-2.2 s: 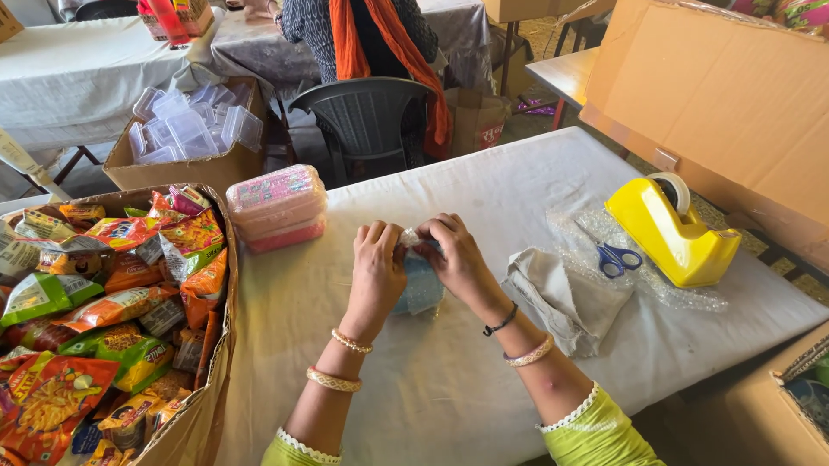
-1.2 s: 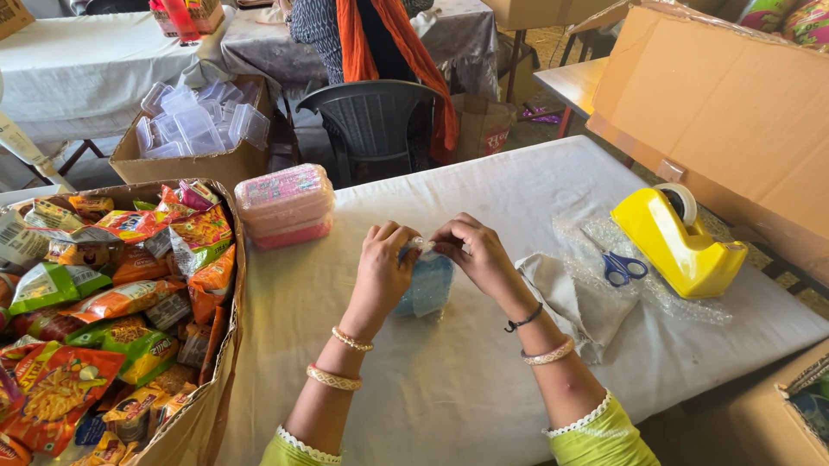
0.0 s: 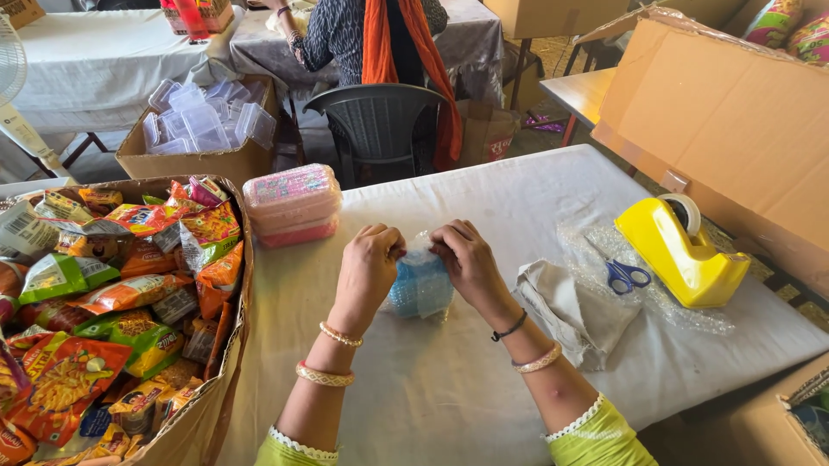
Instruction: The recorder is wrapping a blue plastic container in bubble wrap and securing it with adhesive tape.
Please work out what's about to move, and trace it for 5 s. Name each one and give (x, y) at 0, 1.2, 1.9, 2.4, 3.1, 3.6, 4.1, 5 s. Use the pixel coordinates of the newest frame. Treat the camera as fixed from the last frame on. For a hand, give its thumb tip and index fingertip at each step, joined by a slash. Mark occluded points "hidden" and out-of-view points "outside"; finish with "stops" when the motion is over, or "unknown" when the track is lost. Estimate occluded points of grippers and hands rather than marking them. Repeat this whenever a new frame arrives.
left hand: (399, 248)/(397, 250) (416, 258)/(413, 247) (406, 251)/(408, 246) (405, 246)/(405, 244) (403, 261)/(396, 244) (400, 254)/(401, 236) (410, 276)/(418, 251) (416, 253)/(403, 239)
right hand: (436, 246)/(435, 241) (431, 260)/(431, 240) (429, 248)/(433, 241) (433, 244)/(438, 237) (440, 248)/(432, 237) (443, 238)/(434, 232) (437, 258)/(427, 250) (429, 266)/(425, 263)

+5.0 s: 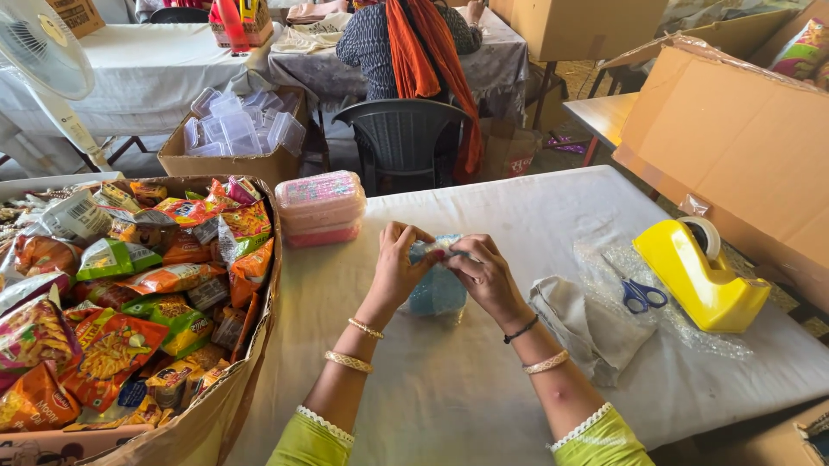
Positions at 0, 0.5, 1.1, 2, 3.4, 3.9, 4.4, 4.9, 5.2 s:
blue plastic container in bubble wrap: (437, 285) (440, 281) (443, 281) (443, 279) (450, 273) stops
strip of clear adhesive tape: hidden hidden hidden hidden (737, 250) (751, 262) (754, 276) (750, 291) (591, 289)
left hand: (439, 254)/(428, 239) (450, 265)/(432, 242) (448, 275)/(439, 242) (447, 270)/(439, 235) (455, 266)/(433, 226) stops
right hand: (451, 267)/(447, 263) (447, 256)/(444, 235) (451, 272)/(444, 241) (447, 266)/(447, 236) (745, 261)/(755, 264) (771, 273)/(793, 263) (766, 283)/(766, 285) (767, 291)/(764, 292) (604, 286)/(602, 284)

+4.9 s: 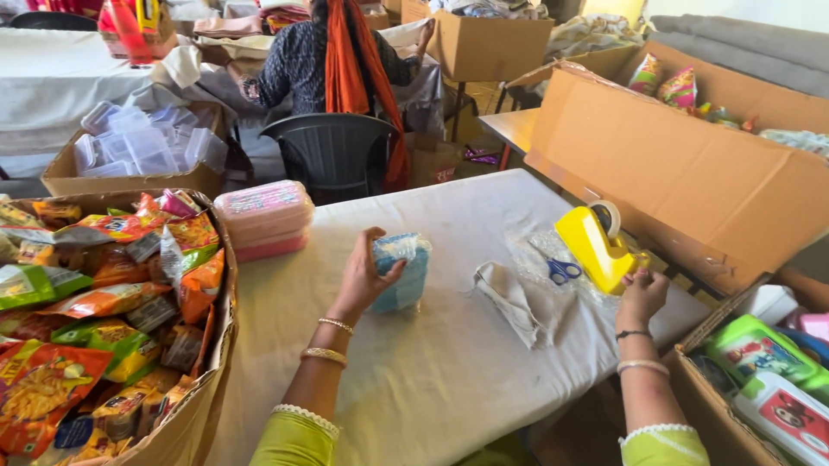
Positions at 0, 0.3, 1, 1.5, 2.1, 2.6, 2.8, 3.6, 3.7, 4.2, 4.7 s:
blue plastic container in bubble wrap: (400, 272) (398, 275) (396, 274) (396, 274) (397, 275) (396, 272) (396, 270) (390, 240) (395, 243) (392, 271) (392, 269)
strip of clear adhesive tape: (633, 269) (520, 278) (405, 258) (409, 257) hidden hidden hidden hidden hidden hidden hidden
left hand: (404, 262)/(381, 232) (402, 267)/(381, 237) (396, 268)/(388, 236) (405, 268)/(387, 238) (400, 266)/(385, 241) (398, 259)/(383, 234) (403, 259)/(384, 232) (357, 257)/(358, 242) (370, 266)/(364, 246) (393, 272)/(377, 231) (397, 276)/(381, 231)
right hand: (644, 267)/(643, 269) (530, 273)/(529, 272) (403, 263)/(409, 264) (402, 260)/(424, 245) (404, 271)/(399, 233) (402, 267)/(401, 235) (407, 268)/(400, 234) (408, 258)/(410, 243) (411, 255)/(418, 228) (417, 267)/(413, 221) (390, 218)/(398, 210)

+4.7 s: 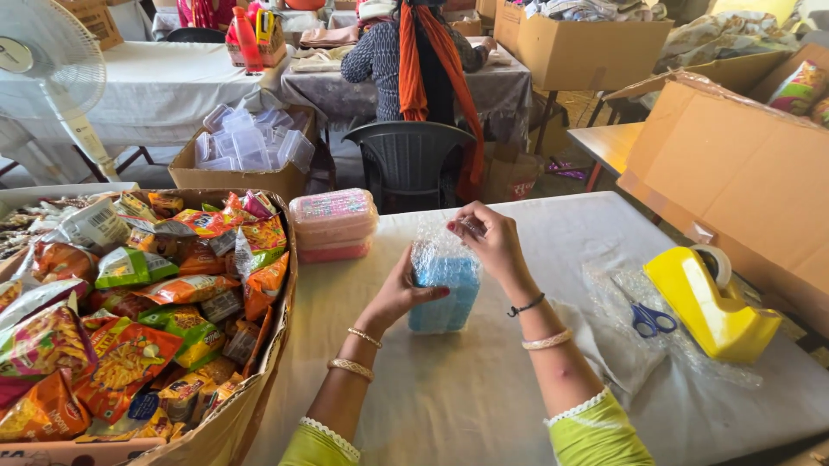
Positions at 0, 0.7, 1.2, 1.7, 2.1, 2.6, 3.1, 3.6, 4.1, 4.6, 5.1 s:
left hand: (448, 291)/(436, 241) (440, 283)/(426, 237) (442, 282)/(425, 230) (439, 260)/(429, 239) (437, 260)/(428, 241) (430, 251)/(413, 254) (433, 252)/(413, 248) (433, 253)/(412, 244) (435, 252)/(418, 248) (431, 251)/(411, 237) (433, 251)/(414, 239)
right hand: (445, 229)/(455, 221) (450, 260)/(461, 240) (447, 255)/(456, 207) (444, 263)/(454, 218) (451, 258)/(450, 219) (443, 257)/(440, 233) (444, 245)/(465, 234) (441, 237)/(459, 239) (442, 254)/(464, 245) (440, 246)/(456, 246) (446, 243)/(464, 243)

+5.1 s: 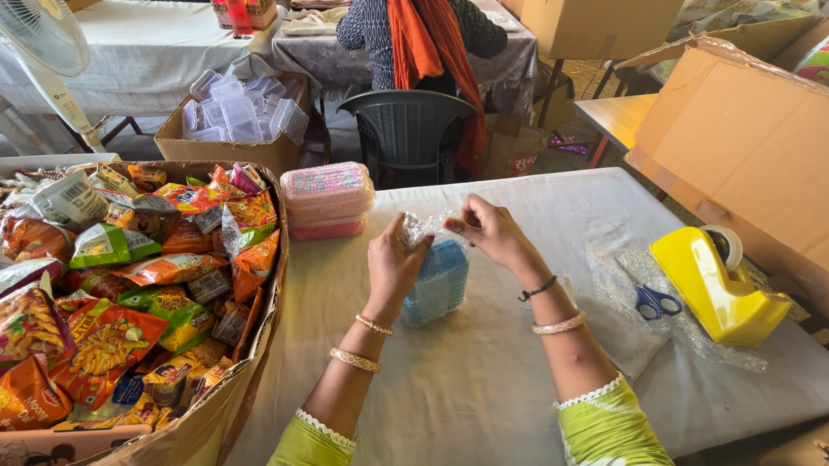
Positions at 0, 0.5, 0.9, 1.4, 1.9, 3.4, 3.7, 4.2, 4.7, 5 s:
left hand: (433, 234)/(413, 221) (434, 235)/(415, 222) (433, 233)/(415, 224) (436, 238)/(423, 223) (431, 244)/(430, 220) (421, 244)/(419, 237) (428, 238)/(418, 230) (417, 238)/(402, 235) (405, 230)/(401, 234) (420, 225)/(409, 223)
right hand: (446, 225)/(465, 227) (450, 248)/(474, 260) (450, 245)/(474, 259) (445, 238)/(447, 229) (442, 242)/(443, 233) (436, 230)/(440, 224) (437, 231)/(436, 223) (417, 244)/(421, 230) (416, 239)/(422, 230) (416, 239)/(423, 218)

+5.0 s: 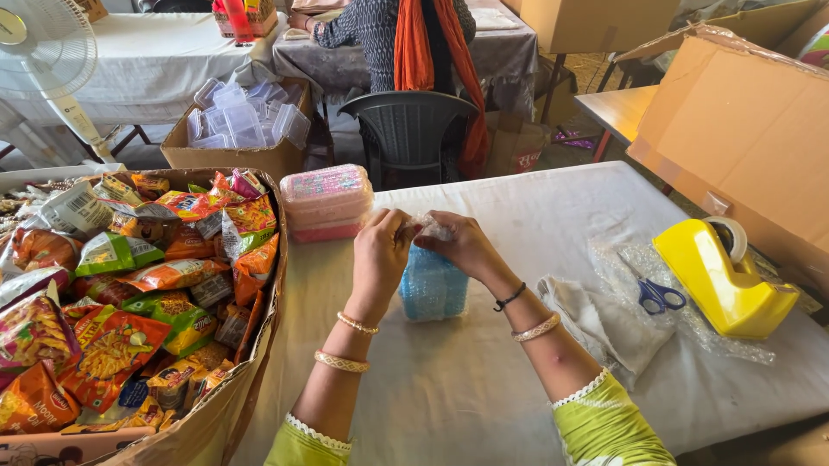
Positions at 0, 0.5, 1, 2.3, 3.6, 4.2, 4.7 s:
left hand: (420, 227)/(409, 225) (421, 231)/(412, 220) (407, 226)/(410, 220) (408, 226)/(390, 216) (411, 234)/(406, 235) (416, 222)/(406, 222) (420, 224)/(407, 225)
right hand: (418, 241)/(425, 219) (420, 238)/(420, 222) (416, 226)/(418, 224) (431, 214)/(434, 211) (436, 233)/(435, 221) (433, 220)/(439, 210) (436, 243)/(451, 201)

